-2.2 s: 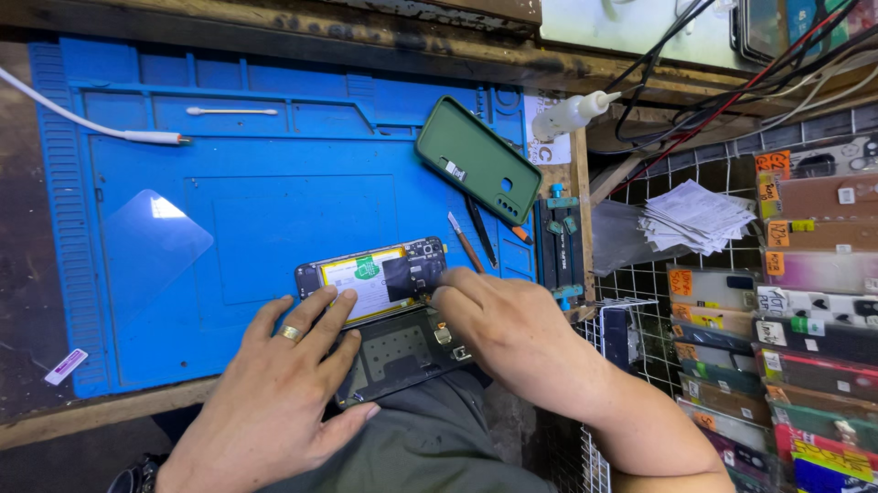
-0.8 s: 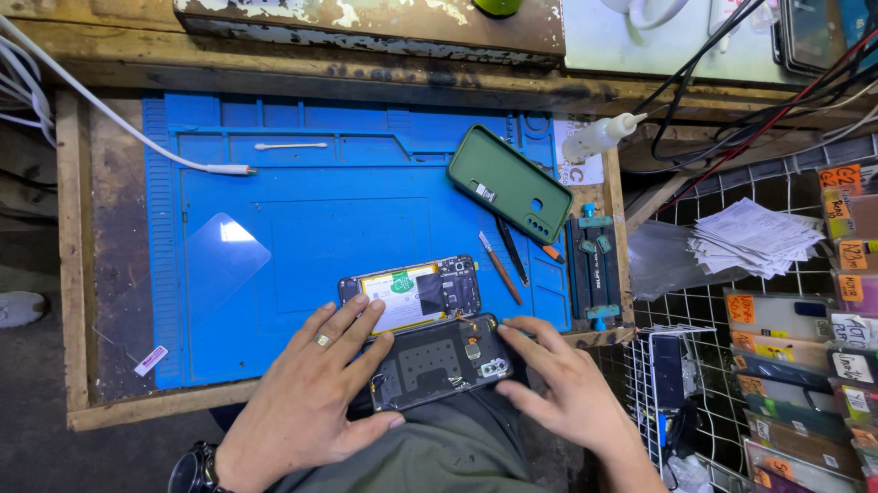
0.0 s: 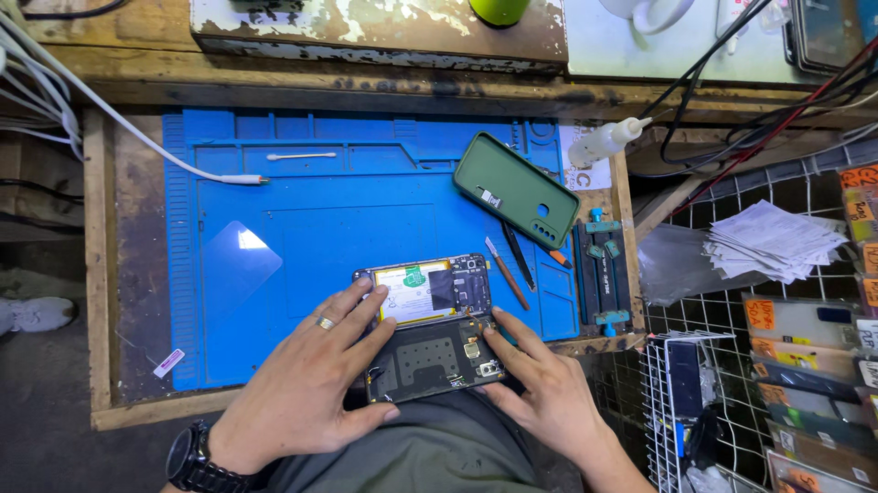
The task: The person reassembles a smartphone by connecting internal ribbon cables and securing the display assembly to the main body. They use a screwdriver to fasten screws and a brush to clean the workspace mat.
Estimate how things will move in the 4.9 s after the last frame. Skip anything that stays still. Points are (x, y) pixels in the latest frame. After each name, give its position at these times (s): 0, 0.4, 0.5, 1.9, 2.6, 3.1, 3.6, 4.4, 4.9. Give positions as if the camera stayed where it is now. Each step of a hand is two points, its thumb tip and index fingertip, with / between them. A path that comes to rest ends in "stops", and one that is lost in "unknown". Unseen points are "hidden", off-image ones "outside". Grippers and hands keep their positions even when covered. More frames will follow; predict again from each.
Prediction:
silver precision screwdriver: hidden hidden hidden (560, 350) (555, 357) (560, 342) (581, 348) (562, 331) (536, 315)
left hand: (391, 409)/(387, 319) (255, 231)/(253, 214) (254, 217)/(254, 202) (435, 338)/(438, 348) (457, 346)/(454, 350) (479, 336)/(476, 334) (482, 335)/(481, 338) (491, 333)/(497, 321) (468, 322)/(498, 300)
right hand: (485, 389)/(492, 330) (481, 390)/(491, 326) (480, 396)/(493, 325) (555, 367)/(625, 325) (541, 372)/(601, 329) (542, 356)/(581, 310) (567, 357)/(629, 317) (540, 336)/(580, 297) (519, 316)/(549, 295)

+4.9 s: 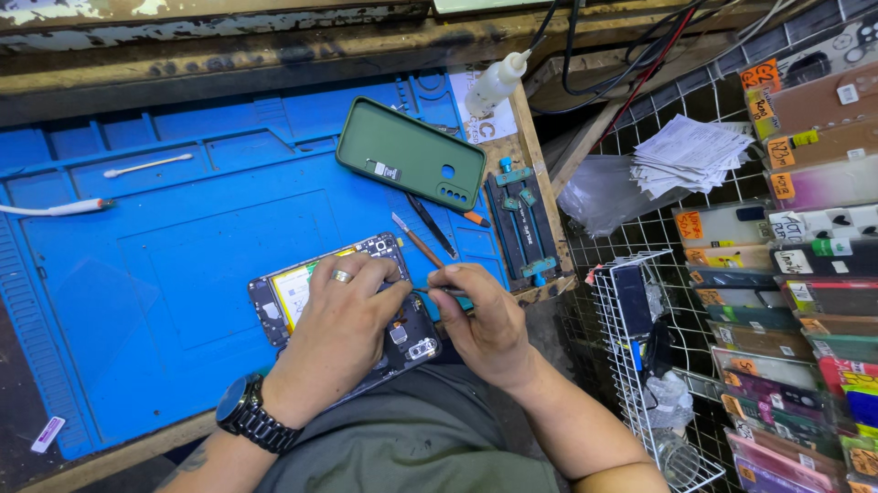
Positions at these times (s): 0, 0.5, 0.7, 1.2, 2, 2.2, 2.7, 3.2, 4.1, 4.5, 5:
silver precision screwdriver: (446, 292) (436, 294) hidden hidden hidden hidden hidden (425, 277) (465, 297) (462, 296) (465, 288)
left hand: (382, 315)/(408, 285) (385, 317)/(408, 287) (374, 314)/(400, 280) (221, 291)/(221, 257) (144, 255)/(144, 253) (148, 254)/(143, 263) (261, 282)/(257, 278) (345, 290)/(351, 294) (379, 293)/(393, 306) (380, 293)/(393, 301) (399, 295)/(401, 295)
right hand: (433, 295)/(451, 269) (427, 299)/(444, 281) (432, 316)/(430, 292) (439, 323)/(431, 301) (437, 312)/(440, 299) (423, 313)/(436, 304) (421, 305)/(442, 298) (445, 294)/(444, 281) (450, 314)/(490, 278) (447, 312)/(488, 280) (451, 302)/(488, 259)

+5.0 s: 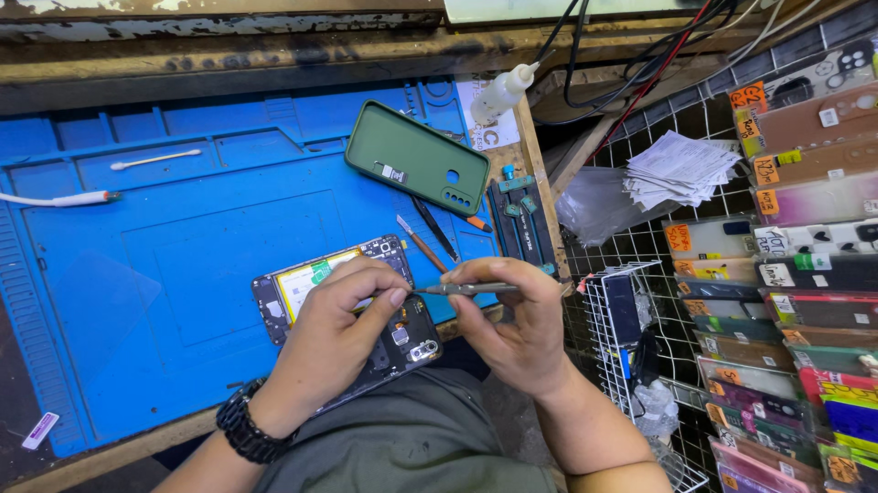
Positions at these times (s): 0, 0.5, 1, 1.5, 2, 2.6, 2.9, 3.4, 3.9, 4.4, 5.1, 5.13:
black smartphone: (327, 278) (327, 278) (327, 278) (327, 278) (327, 278) (327, 278) (327, 278) (327, 278) (327, 278) (334, 273) (358, 282) (358, 284)
dark phone back cover: (384, 352) (384, 352) (384, 352) (384, 352) (361, 355) (357, 351) (356, 338) (348, 322) (352, 320) (341, 294) (363, 282) (362, 284)
silver precision screwdriver: (469, 289) (444, 279) hidden hidden hidden hidden hidden hidden hidden (484, 252) (490, 266) (490, 266)
left hand: (402, 296)/(404, 296) (388, 303)/(409, 272) (366, 303)/(389, 264) (331, 334)/(328, 292) (333, 415)/(323, 368) (330, 404)/(306, 383) (315, 386)/(296, 365) (304, 355)/(284, 341) (301, 356)/(281, 341) (292, 300)/(268, 275) (346, 327)/(332, 239) (346, 327)/(330, 243)
right hand: (454, 303)/(494, 261) (436, 289)/(450, 262) (434, 291)/(430, 277) (431, 297)/(432, 286) (435, 299)/(426, 285) (412, 280)/(441, 276) (415, 281)/(439, 275) (414, 274)/(441, 270) (415, 281)/(440, 274) (495, 271)/(497, 259) (402, 350)/(403, 320) (400, 349)/(402, 319)

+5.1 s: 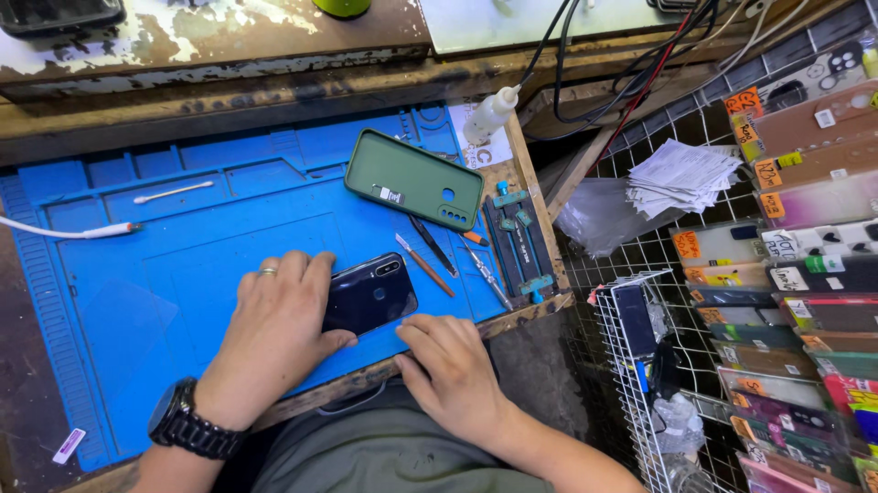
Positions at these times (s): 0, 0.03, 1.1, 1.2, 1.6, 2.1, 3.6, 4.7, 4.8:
black smartphone: (354, 297) (354, 299) (356, 309) (355, 310) (353, 312) (370, 316) (371, 342) (347, 377) (346, 378)
left hand: (349, 341)/(333, 257) (349, 341)/(332, 261) (366, 332)/(350, 298) (354, 330)/(351, 294) (359, 347)/(342, 263) (373, 359)/(348, 269) (397, 388)/(353, 315) (354, 368)/(347, 331) (355, 371)/(347, 332)
right hand: (403, 362)/(402, 333) (401, 362)/(401, 332) (354, 381)/(381, 261) (360, 385)/(378, 264) (365, 393)/(361, 279) (387, 389)/(379, 306) (401, 340)/(400, 284) (371, 349)/(365, 335) (368, 349)/(362, 336)

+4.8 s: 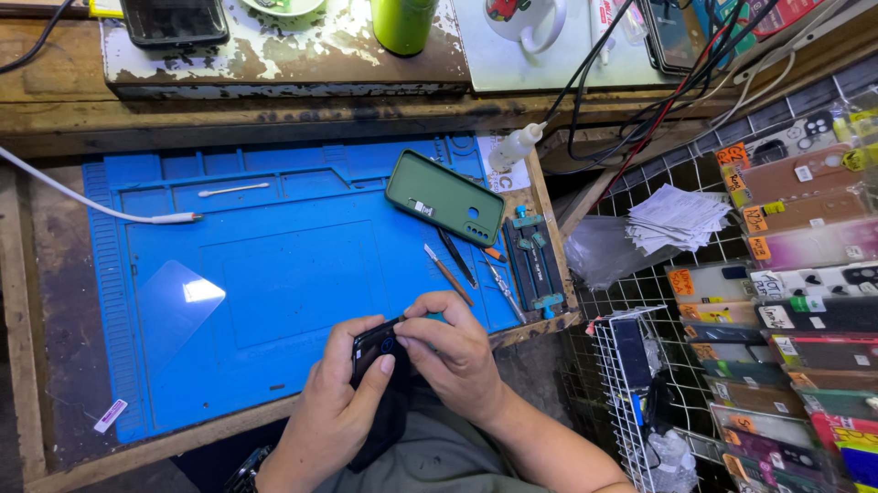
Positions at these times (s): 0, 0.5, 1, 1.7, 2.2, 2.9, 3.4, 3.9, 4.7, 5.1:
black smartphone: (379, 367) (379, 376) (383, 389) (382, 383) (382, 389) (348, 383) (393, 444) (372, 454) (385, 450) (379, 448)
left hand: (389, 360)/(384, 324) (398, 376)/(382, 317) (365, 355)/(393, 330) (378, 362)/(380, 334) (359, 366)/(362, 351) (312, 349)/(314, 338) (357, 442)/(359, 434) stops
right hand: (403, 341)/(400, 327) (396, 349)/(390, 334) (400, 347)/(405, 340) (446, 356)/(433, 347) (405, 355)/(399, 333) (389, 380)/(376, 356) (411, 431)/(389, 413) (407, 440)/(396, 423) (424, 434)/(409, 416) (424, 432)/(416, 421)

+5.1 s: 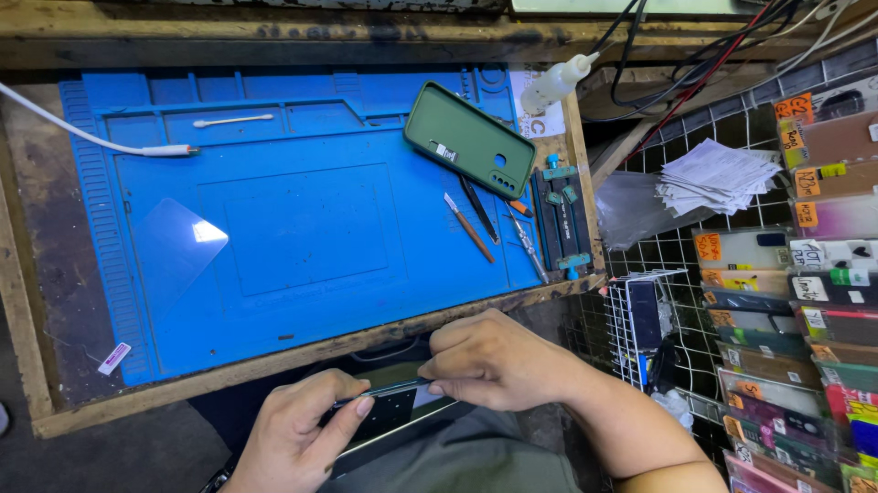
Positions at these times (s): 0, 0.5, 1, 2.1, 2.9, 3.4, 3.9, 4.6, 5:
black smartphone: (388, 408) (401, 413) (408, 429) (390, 426) (400, 402) (441, 386) (431, 371) (396, 352) (388, 357)
left hand: (369, 406)/(365, 397) (394, 419)/(375, 409) (401, 444)/(376, 429) (378, 432)/(363, 423) (384, 419)/(381, 393) (413, 424)/(398, 407) (399, 413)/(382, 397) (359, 386)/(359, 370) (345, 384)/(352, 374)
right hand: (437, 396)/(428, 384) (428, 415)/(416, 390) (430, 424)/(425, 403) (432, 416)/(424, 401) (454, 394)/(459, 379) (469, 365)/(450, 358) (458, 345)/(450, 336) (458, 321)/(448, 311) (450, 324)/(456, 320)

